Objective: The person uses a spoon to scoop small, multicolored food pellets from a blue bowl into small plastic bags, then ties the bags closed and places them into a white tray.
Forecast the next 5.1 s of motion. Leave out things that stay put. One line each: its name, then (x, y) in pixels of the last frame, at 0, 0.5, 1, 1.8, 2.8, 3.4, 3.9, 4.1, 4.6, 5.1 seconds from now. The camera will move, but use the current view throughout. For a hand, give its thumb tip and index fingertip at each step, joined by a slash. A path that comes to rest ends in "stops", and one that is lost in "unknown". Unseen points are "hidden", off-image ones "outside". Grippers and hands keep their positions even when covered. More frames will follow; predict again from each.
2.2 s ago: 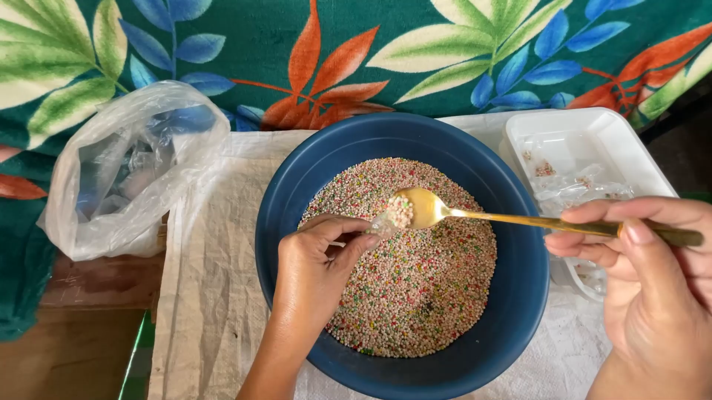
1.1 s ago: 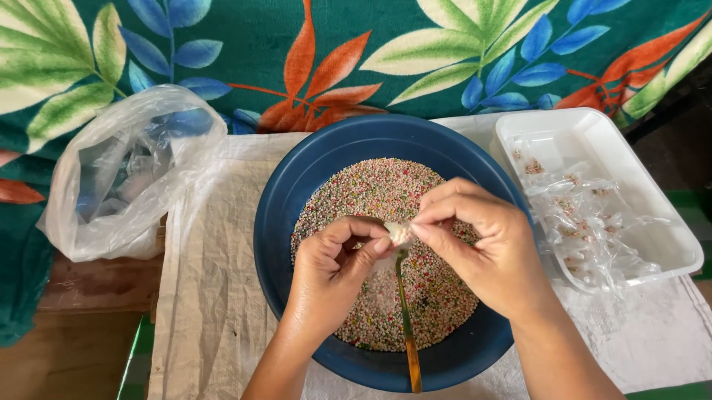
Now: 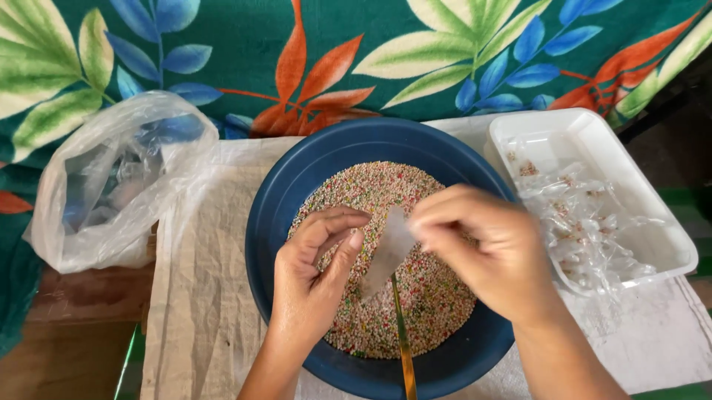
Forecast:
small clear plastic bag: (388, 251) (381, 254) (482, 182) (407, 235) (378, 241) (483, 218) (409, 197) (456, 210) (446, 273) (429, 329)
left hand: (357, 235)/(367, 223) (411, 283)/(394, 263) (399, 265)/(392, 284) (405, 251)/(405, 262) (408, 259)/(376, 180) (404, 295)/(401, 327) (395, 287)/(403, 321) (389, 294)/(392, 330) (414, 288)/(390, 286) (435, 326)/(431, 306)
right hand: (419, 226)/(411, 231) (408, 240)/(403, 244) (601, 84)/(604, 89) (425, 212)/(427, 223) (399, 224)/(398, 232) (604, 102)/(619, 85) (395, 268)/(392, 303) (429, 224)/(434, 256) (583, 182)/(546, 266) (440, 228)/(456, 276)

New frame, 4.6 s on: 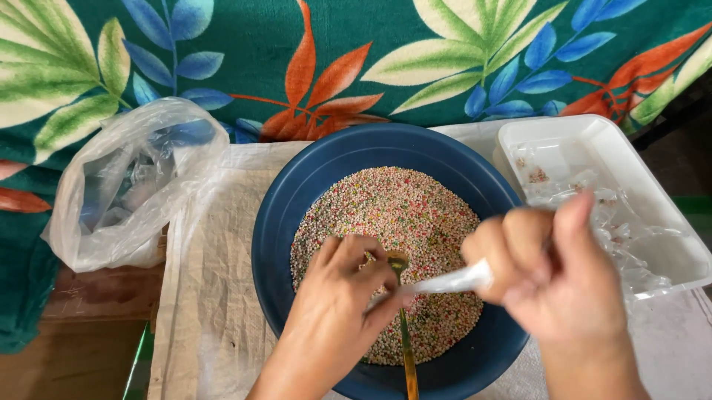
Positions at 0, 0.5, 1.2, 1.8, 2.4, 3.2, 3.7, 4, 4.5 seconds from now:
small clear plastic bag: (445, 283) (427, 340) (369, 259) (401, 248) (381, 247) (407, 262) (628, 195) hidden hidden
left hand: (414, 297)/(391, 294) (431, 338)/(427, 317) (371, 251)/(369, 250) (395, 264)/(388, 265) (390, 264)/(389, 251) (396, 278)/(378, 273) (261, 268)/(256, 245) (133, 201)/(143, 190) (134, 207)/(137, 203)
right hand: (581, 194)/(545, 277) (441, 237)/(457, 285) (395, 283)/(407, 277) (405, 271)/(409, 273) (399, 262)/(394, 252) (427, 255)/(428, 271) (649, 201)/(646, 204) (456, 311)/(445, 292) (413, 337)/(405, 320)

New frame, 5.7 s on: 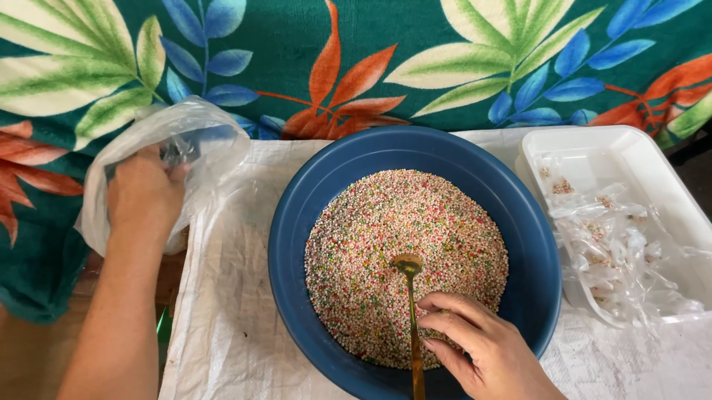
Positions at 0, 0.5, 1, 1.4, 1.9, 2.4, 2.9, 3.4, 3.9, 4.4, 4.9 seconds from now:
small clear plastic bag: hidden hidden (161, 162) (154, 168) (293, 235) (414, 295) (403, 299) (389, 304) (460, 292) (344, 319) (406, 309)
left hand: (183, 167)/(163, 153) (218, 163)/(219, 166) (116, 162)/(121, 165) (137, 180)/(171, 164) (278, 248)/(314, 233) (398, 334)/(420, 361) (416, 357)/(418, 276) (392, 268)/(382, 275) (402, 332)/(398, 334) (278, 207)/(278, 207) (441, 302)/(407, 194)
right hand: (427, 341)/(418, 326) (427, 342)/(420, 326) (425, 340)/(417, 319) (427, 343)/(418, 317) (416, 348)/(396, 307) (479, 316)/(451, 288) (444, 307)/(459, 309) (410, 328)/(406, 288) (529, 247)/(526, 243) (412, 376)/(419, 387) (414, 298)/(393, 292)

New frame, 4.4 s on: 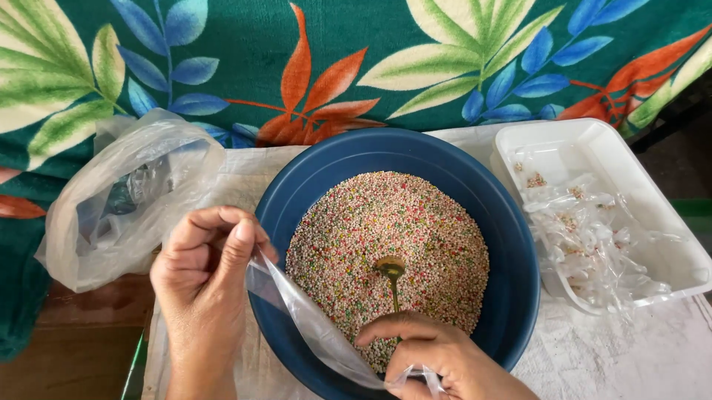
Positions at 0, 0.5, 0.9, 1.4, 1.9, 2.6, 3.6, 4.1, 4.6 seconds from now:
long gold spoon: (396, 307) (396, 307) (396, 307) (440, 281) (462, 279) (491, 235) (465, 285) (524, 209) (503, 206)
small clear plastic bag: (323, 333) (385, 320) (340, 291) (335, 282) (329, 304) (334, 307) (325, 307) stops
left hand: (246, 223)/(247, 223) (419, 310)/(380, 201) (359, 254)/(348, 255) (359, 274)/(340, 247) (359, 287)/(349, 255) (361, 288)/(353, 255) (346, 267)/(327, 215) (355, 276)/(332, 215) (354, 275)/(336, 211)
right hand: (397, 385)/(404, 396) (394, 306)/(372, 301) (428, 347)/(387, 344) (474, 275)/(463, 254) (523, 262)/(509, 246) (588, 222)/(575, 204) (528, 262)/(514, 257) (631, 182)/(621, 169) (608, 175)/(597, 160)

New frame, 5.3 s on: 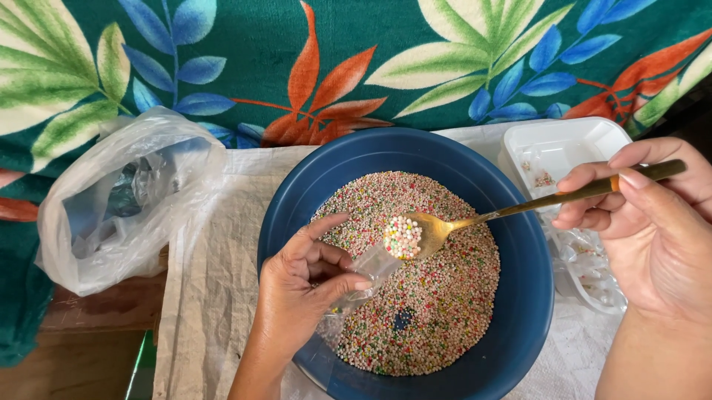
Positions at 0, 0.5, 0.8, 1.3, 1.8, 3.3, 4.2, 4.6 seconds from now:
long gold spoon: (523, 207) (515, 215) (500, 275) (410, 332) (406, 349) stops
small clear plastic bag: (347, 300) (347, 298) (345, 303) (349, 307) (431, 244) (430, 203) (472, 274) (474, 205)
left hand: (370, 284)/(346, 218) (368, 283)/(342, 218) (368, 282)/(357, 224) (380, 256)/(359, 203) (445, 264)/(419, 185) (376, 287)/(385, 320) (395, 319)/(375, 360) (393, 291)/(406, 316)
right hand: (627, 180)/(617, 166) (624, 194)/(617, 176) (662, 301)/(630, 295) outside (466, 230)/(465, 227) (580, 163)/(524, 128) (533, 213)/(534, 252) (444, 209)/(418, 220)

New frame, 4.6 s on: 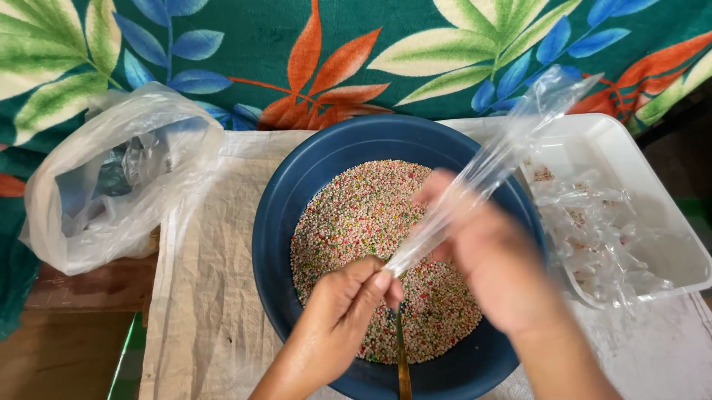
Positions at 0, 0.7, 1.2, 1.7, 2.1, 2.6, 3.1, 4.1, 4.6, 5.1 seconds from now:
small clear plastic bag: (473, 189) (422, 251) (442, 236) (471, 190) (476, 220) (438, 238) (420, 312) (377, 329) (401, 312) (379, 232)
left hand: (387, 274)/(400, 299) (340, 278)/(335, 310) (356, 274)/(355, 296) (404, 286)/(413, 266) (374, 278)/(375, 280) (349, 268)/(346, 276) (379, 286)/(370, 286) (374, 333)/(389, 325) (413, 321)/(408, 312) (365, 268)/(363, 277)
right hand: (442, 194)/(415, 205) (521, 197)/(499, 235) (609, 192)/(562, 213) (399, 273)/(378, 261) (475, 217)/(477, 244) (574, 184)/(551, 218) (500, 318)/(474, 300) (411, 302)/(412, 322) (432, 285)/(430, 303) (364, 313)/(385, 305)

